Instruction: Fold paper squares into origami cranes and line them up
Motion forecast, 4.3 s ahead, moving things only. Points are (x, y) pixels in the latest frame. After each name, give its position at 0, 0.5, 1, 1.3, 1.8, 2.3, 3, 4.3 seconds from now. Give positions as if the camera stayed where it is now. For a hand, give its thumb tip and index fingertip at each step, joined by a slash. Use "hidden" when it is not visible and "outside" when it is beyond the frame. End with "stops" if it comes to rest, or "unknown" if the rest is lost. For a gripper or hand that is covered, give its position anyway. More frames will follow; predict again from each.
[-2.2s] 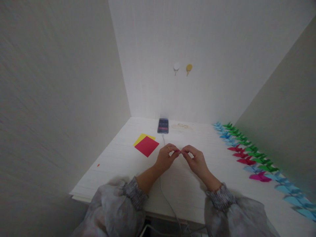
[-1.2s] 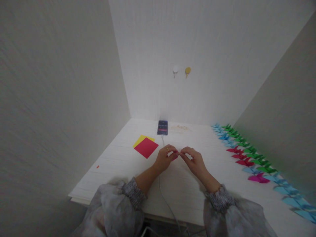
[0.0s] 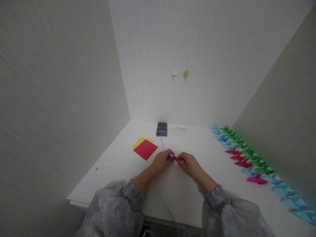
magenta origami crane: (175, 158) (176, 152) (178, 156) (179, 160) (178, 160) (177, 159) stops
left hand: (174, 161)/(174, 156) (177, 155)/(176, 153) (179, 161)/(176, 156) (178, 161)/(176, 159) (178, 159)/(176, 164) (175, 158)/(175, 162) (174, 158)/(174, 162) (177, 157)/(175, 154)
right hand: (179, 160)/(178, 162) (181, 154)/(179, 154) (188, 149)/(183, 149) (179, 157)/(181, 165) (179, 157)/(181, 164) (180, 155)/(181, 162) (180, 154)/(182, 163) (181, 157)/(177, 153)

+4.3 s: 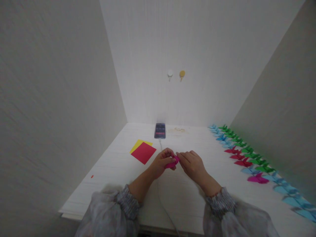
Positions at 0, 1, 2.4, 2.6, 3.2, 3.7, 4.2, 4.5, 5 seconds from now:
magenta origami crane: (174, 162) (175, 162) (174, 163) (174, 163) (175, 164) (175, 163) (177, 164) (177, 163) (173, 155)
left hand: (176, 160)/(174, 156) (176, 160)/(176, 159) (174, 161)/(175, 161) (173, 162)/(174, 161) (174, 162)/(175, 161) (174, 162)/(175, 161) (177, 162)/(178, 161) (177, 161)/(178, 160) (173, 153)/(174, 151)
right hand: (180, 159)/(175, 155) (181, 157)/(180, 160) (183, 160)/(177, 157) (184, 160)/(177, 158) (187, 161)/(179, 158) (184, 159)/(179, 155) (183, 156)/(180, 158) (183, 155)/(181, 160) (180, 154)/(179, 150)

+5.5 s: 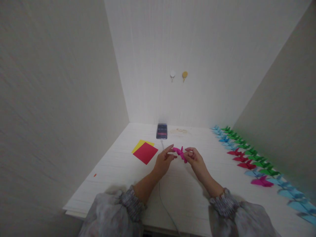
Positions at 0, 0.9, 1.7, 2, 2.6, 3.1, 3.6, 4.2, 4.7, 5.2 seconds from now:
magenta origami crane: (180, 154) (179, 155) (179, 156) (178, 160) (180, 165) (179, 164) (180, 163) (178, 158) (182, 160) (183, 163)
left hand: (174, 154)/(174, 145) (176, 155)/(178, 161) (179, 159)/(175, 155) (180, 163)/(175, 153) (181, 168)/(182, 161) (181, 167)/(182, 162) (181, 167)/(182, 162) (180, 162)/(179, 155) (175, 156)/(174, 149) (177, 159)/(179, 158)
right hand: (184, 154)/(186, 151) (184, 156)/(180, 152) (183, 157)/(181, 155) (183, 158)/(179, 155) (185, 158)/(181, 156) (184, 158)/(181, 160) (185, 157)/(180, 157) (185, 155)/(183, 153) (186, 156)/(186, 159) (186, 157)/(186, 160)

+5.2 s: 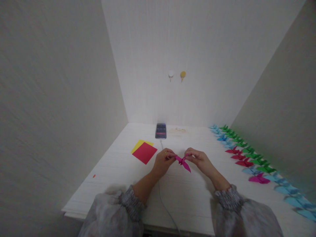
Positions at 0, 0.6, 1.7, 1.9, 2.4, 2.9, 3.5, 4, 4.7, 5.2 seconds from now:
magenta origami crane: (182, 162) (186, 168) (178, 155) (178, 155) (180, 155) (180, 155) (180, 155) (181, 155) (257, 185) (280, 198)
left hand: (177, 158)/(178, 158) (182, 173)/(183, 162) (174, 158)/(177, 155) (174, 158)/(177, 154) (173, 153)/(176, 158) (177, 157)/(178, 160) (177, 157)/(178, 162) (179, 161)/(177, 164) (178, 157)/(179, 162) (181, 162)/(181, 165)
right hand: (186, 157)/(186, 159) (187, 160)/(186, 162) (180, 156)/(182, 160) (180, 156)/(182, 161) (183, 155)/(183, 156) (182, 156)/(182, 159) (183, 155)/(183, 159) (185, 155)/(184, 156) (262, 185)/(257, 182) (292, 200)/(282, 194)

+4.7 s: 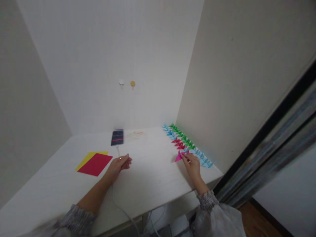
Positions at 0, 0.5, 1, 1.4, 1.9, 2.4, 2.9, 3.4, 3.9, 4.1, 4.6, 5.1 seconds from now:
magenta origami crane: (180, 157) (192, 161) stops
red paper square: (95, 165) (95, 165) (95, 165) (95, 165) (95, 165) (95, 165) (95, 165) (95, 165) (95, 165) (95, 165) (96, 163) (114, 150)
left hand: (129, 155)/(131, 160) (132, 158)/(134, 162) (134, 159)/(135, 163) (136, 160)/(136, 163) (135, 161)/(136, 164) (135, 161)/(135, 164) (134, 161)/(135, 164) (135, 160)/(135, 163) (123, 158)/(122, 159) (111, 161)/(110, 156) (104, 165)/(106, 161) (103, 149)/(108, 147)
right hand: (182, 156)/(181, 156) (197, 159)/(194, 159) (196, 158)/(194, 158) (195, 158)/(193, 158) (195, 159)/(194, 158) (196, 159)/(194, 159) (194, 159)/(194, 159) (187, 150)/(187, 150) (130, 145)/(128, 147) (128, 151)/(126, 154) (122, 158)/(120, 161) (119, 152)/(122, 145)

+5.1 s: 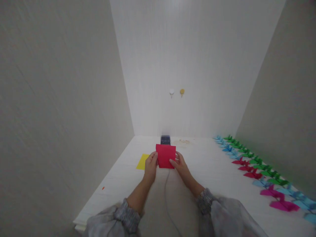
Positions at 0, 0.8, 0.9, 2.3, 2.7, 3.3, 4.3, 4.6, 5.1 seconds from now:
red paper square: (166, 156) (180, 161) (180, 162) (180, 160) (179, 160) (179, 161) (182, 171) (185, 171) (183, 177)
left hand: (158, 153)/(161, 152) (173, 160)/(173, 160) (172, 160)/(171, 159) (171, 157)/(176, 156) (176, 162)/(173, 156) (176, 161)/(173, 157) (180, 168)/(177, 164) (178, 165)/(176, 163) (178, 165)/(177, 164)
right hand: (171, 160)/(173, 153) (185, 161)/(183, 160) (186, 162)/(183, 160) (182, 162)/(180, 161) (182, 162)/(180, 160) (183, 162)/(182, 163) stops

